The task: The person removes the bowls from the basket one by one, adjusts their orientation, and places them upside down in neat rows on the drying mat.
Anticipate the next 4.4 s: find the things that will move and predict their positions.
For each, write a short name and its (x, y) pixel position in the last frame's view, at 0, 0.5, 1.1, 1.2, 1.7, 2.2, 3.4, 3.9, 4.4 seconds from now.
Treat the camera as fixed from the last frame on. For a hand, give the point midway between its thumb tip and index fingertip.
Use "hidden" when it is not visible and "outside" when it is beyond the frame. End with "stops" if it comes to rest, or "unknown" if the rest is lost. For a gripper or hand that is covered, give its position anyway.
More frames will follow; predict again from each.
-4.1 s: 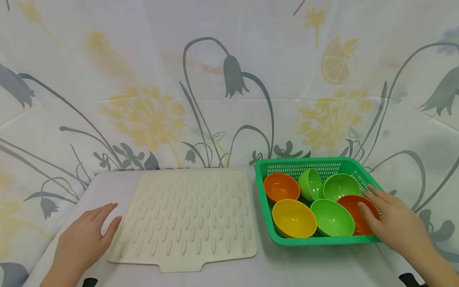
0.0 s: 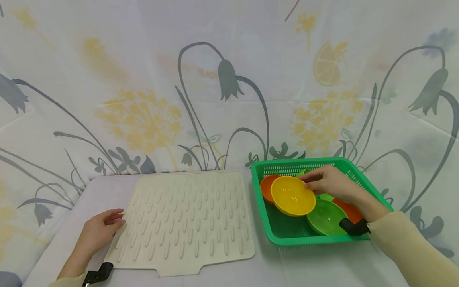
yellow plastic bowl: (293, 197) (284, 196) (268, 203) (264, 207) (245, 221) (234, 217) (227, 214) (224, 212) (221, 212)
left hand: (127, 214) (140, 205) (185, 204) (194, 205) (226, 219) (226, 215) (214, 210) (212, 211) (211, 213)
right hand: (301, 183) (295, 181) (280, 189) (276, 192) (258, 204) (251, 204) (244, 203) (243, 205) (240, 206)

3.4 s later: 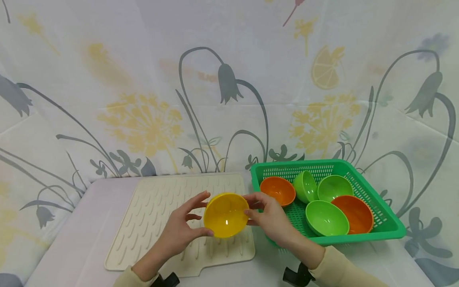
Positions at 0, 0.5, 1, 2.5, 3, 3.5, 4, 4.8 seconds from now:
yellow plastic bowl: (227, 215) (224, 213) (221, 213) (221, 216) (218, 218) (210, 215) (195, 206) (172, 189)
left hand: (214, 211) (212, 212) (212, 214) (211, 214) (213, 218) (208, 213) (194, 204) (170, 190)
right hand: (244, 205) (243, 206) (240, 207) (234, 208) (231, 212) (222, 209) (209, 202) (188, 191)

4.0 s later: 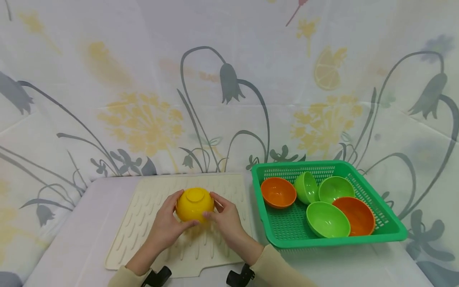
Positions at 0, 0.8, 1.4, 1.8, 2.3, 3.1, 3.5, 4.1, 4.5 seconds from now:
yellow plastic bowl: (195, 206) (173, 189) (161, 187) (157, 187) stops
left hand: (194, 204) (170, 190) (160, 186) (155, 188) stops
right hand: (209, 202) (188, 191) (173, 191) (170, 194) (172, 192) (196, 159) (225, 155) (275, 169) (283, 174)

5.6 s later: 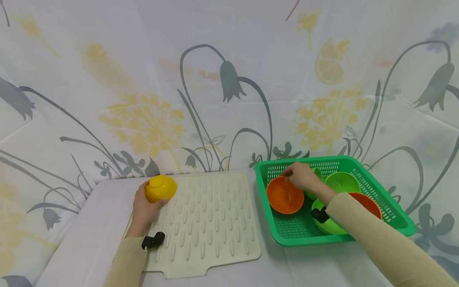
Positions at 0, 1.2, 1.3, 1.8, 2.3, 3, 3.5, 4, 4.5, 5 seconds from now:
orange plastic bowl: (285, 195) (280, 182) (281, 182) (281, 183) (277, 192) (259, 208) (246, 211) (240, 212) (238, 214) (235, 218)
left hand: (159, 190) (159, 189) (159, 189) (158, 183) (180, 183) (232, 207) (239, 208) (234, 207) (228, 209) (224, 217)
right hand: (284, 176) (288, 171) (288, 171) (289, 172) (283, 177) (267, 191) (260, 193) (255, 196) (254, 201) (253, 207)

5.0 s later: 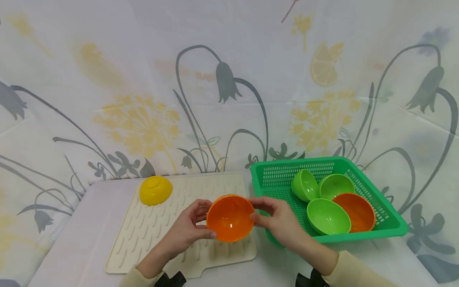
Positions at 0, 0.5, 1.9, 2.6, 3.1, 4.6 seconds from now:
orange plastic bowl: (230, 218) (227, 218) (228, 214) (222, 215) (214, 213) (195, 193)
left hand: (220, 217) (216, 218) (222, 215) (219, 212) (212, 210) (192, 192)
right hand: (248, 208) (245, 211) (242, 207) (236, 211) (228, 209) (205, 188)

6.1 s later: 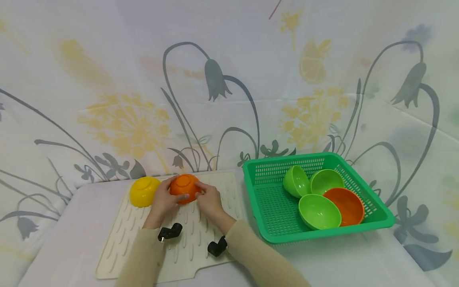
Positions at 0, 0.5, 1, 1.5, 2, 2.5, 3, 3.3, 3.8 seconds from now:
green plastic bowl: (297, 183) (297, 183) (297, 183) (297, 183) (297, 182) (292, 188) (284, 186) stops
right hand: (198, 186) (198, 171) (238, 153) (294, 155) (291, 171) (287, 172) (287, 170) stops

